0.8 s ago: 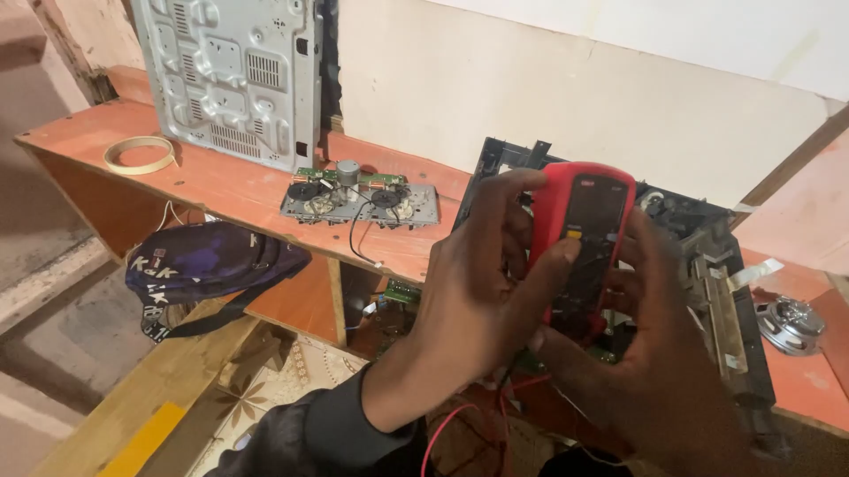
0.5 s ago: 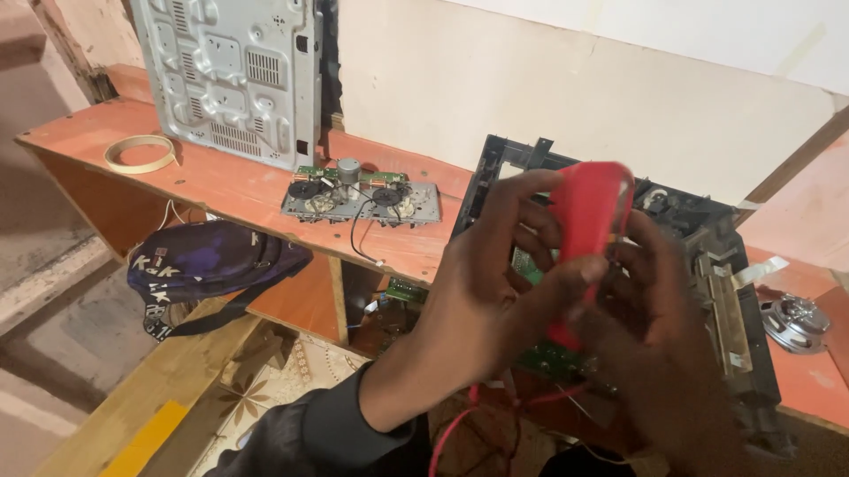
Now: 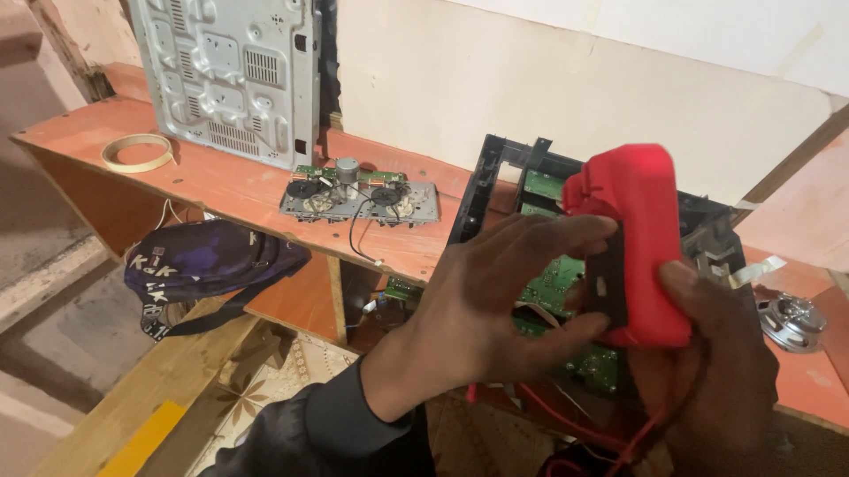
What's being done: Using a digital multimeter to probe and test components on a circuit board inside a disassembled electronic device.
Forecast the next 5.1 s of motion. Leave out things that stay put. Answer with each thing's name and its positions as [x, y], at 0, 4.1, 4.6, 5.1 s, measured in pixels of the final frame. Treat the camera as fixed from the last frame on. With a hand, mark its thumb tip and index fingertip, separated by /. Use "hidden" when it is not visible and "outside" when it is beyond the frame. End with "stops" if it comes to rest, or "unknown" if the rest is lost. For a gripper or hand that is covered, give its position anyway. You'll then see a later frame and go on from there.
red digital multimeter: [633, 246] [429, 169] [442, 175] [431, 177]
left hand: [605, 319]/[602, 228] [419, 186]/[418, 181] [425, 190]/[425, 193] [410, 208]/[404, 182]

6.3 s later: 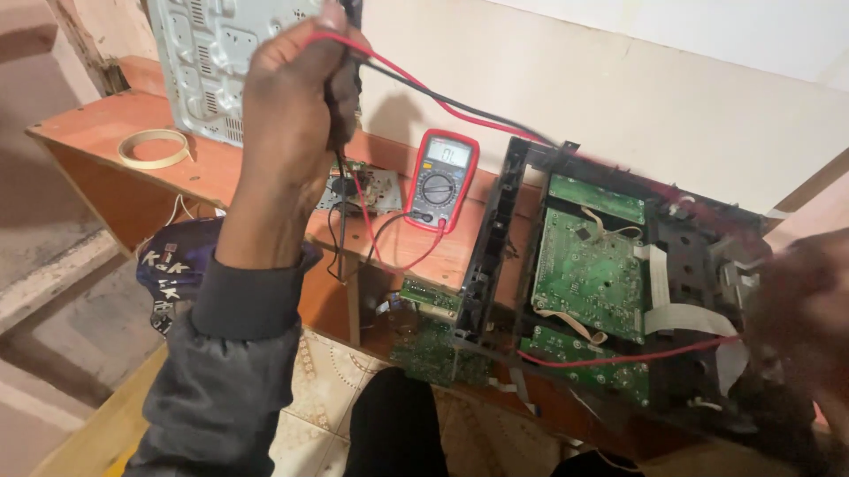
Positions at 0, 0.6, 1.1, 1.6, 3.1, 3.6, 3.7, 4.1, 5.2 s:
red test probe with lead: [554, 360] [691, 316] [733, 168] [549, 233] [566, 163] [563, 171] [569, 171] [577, 177] [562, 208]
black test probe with lead: hidden hidden [643, 289] [588, 150] [696, 168] [671, 188] [666, 192] [647, 207] [654, 237]
left hand: [343, 34]/[365, 59] [467, 283]/[519, 236] [623, 344]/[602, 331] [616, 179]/[625, 191] [601, 181]/[583, 185] [599, 182]/[591, 187] [598, 183]/[587, 191] [591, 200]/[584, 200] [569, 214]/[561, 219]
right hand: [834, 270]/[832, 261] [793, 185]/[774, 224] [758, 64]/[811, 70] [668, 242]/[637, 120] [709, 157]/[671, 159] unknown

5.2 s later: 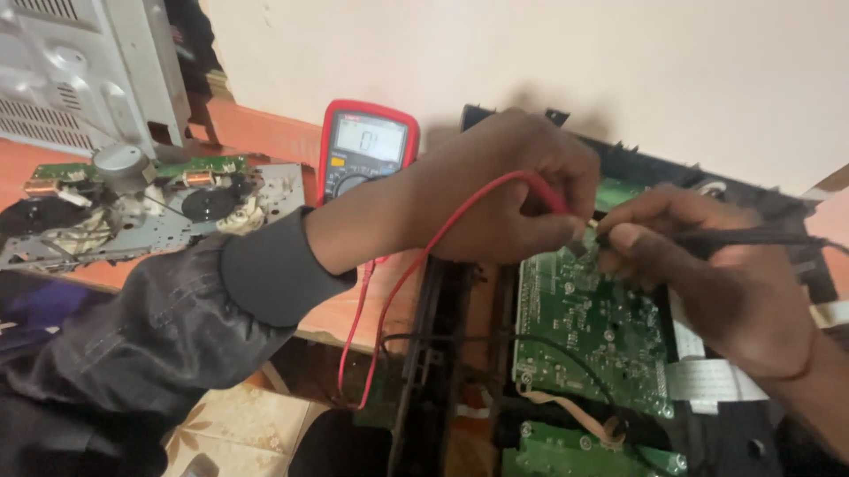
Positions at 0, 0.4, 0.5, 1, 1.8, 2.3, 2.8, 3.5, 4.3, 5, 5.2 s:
red test probe with lead: [549, 197] [566, 182] [565, 182] [562, 183] stops
black test probe with lead: [690, 238] [683, 241] [677, 246] stops
left hand: [578, 226]/[568, 237] [598, 219]/[544, 219] [590, 215]/[537, 215] [594, 215]/[544, 220] [584, 213]/[541, 218] [580, 214]/[541, 217] [583, 213]/[549, 221] [581, 219]/[542, 222] [579, 219]/[547, 221] [583, 220]/[540, 222] [572, 221]/[548, 230]
right hand: [620, 231]/[607, 239] [605, 243]/[592, 251] [614, 251]/[585, 230] [608, 247]/[590, 255] [607, 244]/[590, 258] [605, 248]/[585, 249] [609, 250]/[586, 245] [609, 252]/[583, 245] [611, 250]/[588, 244] stops

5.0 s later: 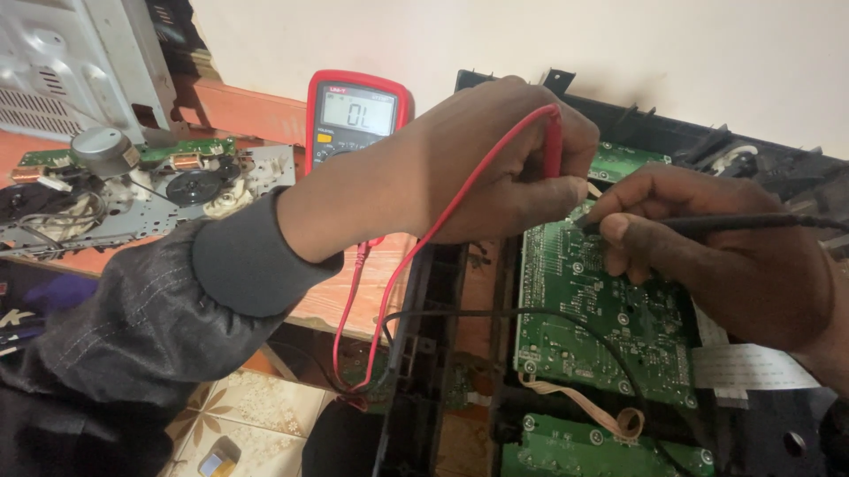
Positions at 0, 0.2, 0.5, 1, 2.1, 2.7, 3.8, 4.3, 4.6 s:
red test probe with lead: [553, 147] [550, 153] [539, 168] [546, 151] [550, 140] stops
left hand: [579, 192]/[528, 196] [567, 195]/[539, 205] [566, 203]/[554, 212] [580, 197]/[558, 198] [561, 200]/[535, 189] stops
right hand: [622, 237]/[592, 215] [621, 234]/[593, 217] [613, 227]/[593, 227] [612, 223]/[594, 229] stops

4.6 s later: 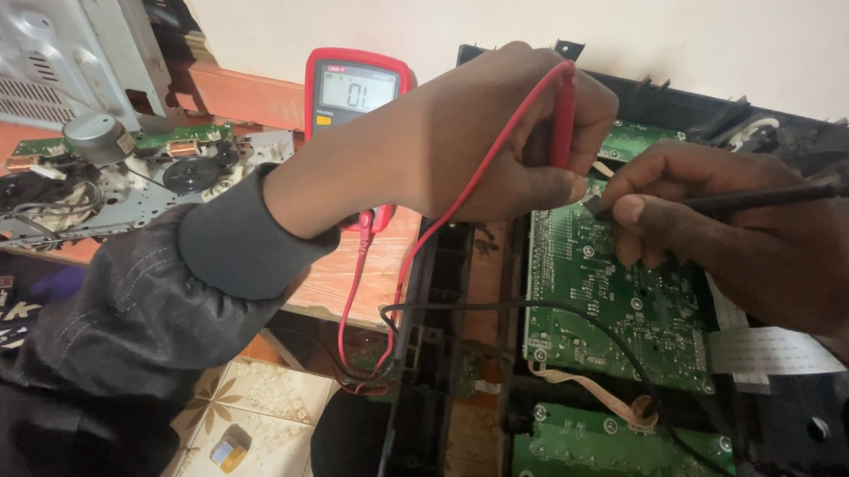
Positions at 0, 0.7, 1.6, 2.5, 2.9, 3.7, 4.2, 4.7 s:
black test probe with lead: [703, 204] [715, 203] stops
left hand: [572, 184]/[546, 175] [594, 183]/[554, 181] [595, 192]/[563, 186] [596, 192]/[562, 183] [589, 187]/[553, 176] [593, 187]/[552, 180] [597, 194]/[565, 184] [599, 209]/[570, 185]

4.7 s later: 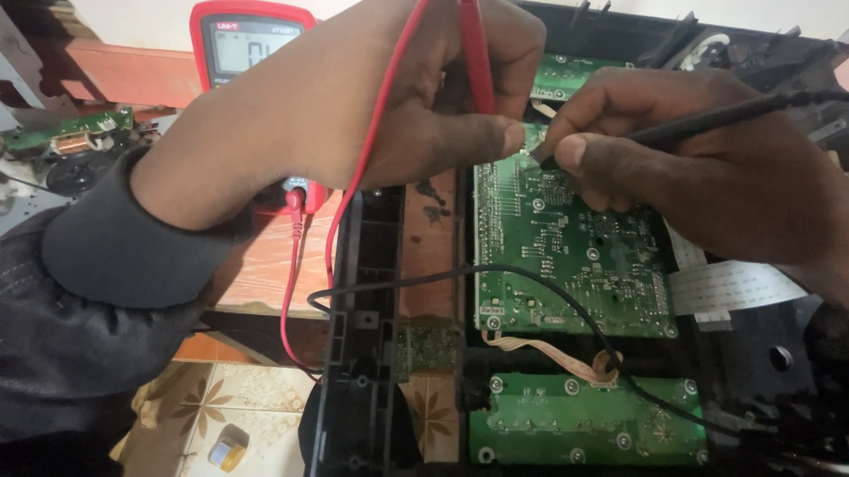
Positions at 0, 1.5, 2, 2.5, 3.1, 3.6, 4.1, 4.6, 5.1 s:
left hand: [529, 155]/[496, 132] [526, 138]/[504, 127] [525, 133]/[495, 112] [530, 135]/[486, 128] [528, 135]/[480, 126] [522, 137]/[480, 125] [530, 145]/[482, 130] [527, 141]/[473, 129] [530, 141]/[496, 130]
right hand: [577, 164]/[545, 154] [567, 148]/[551, 163] stops

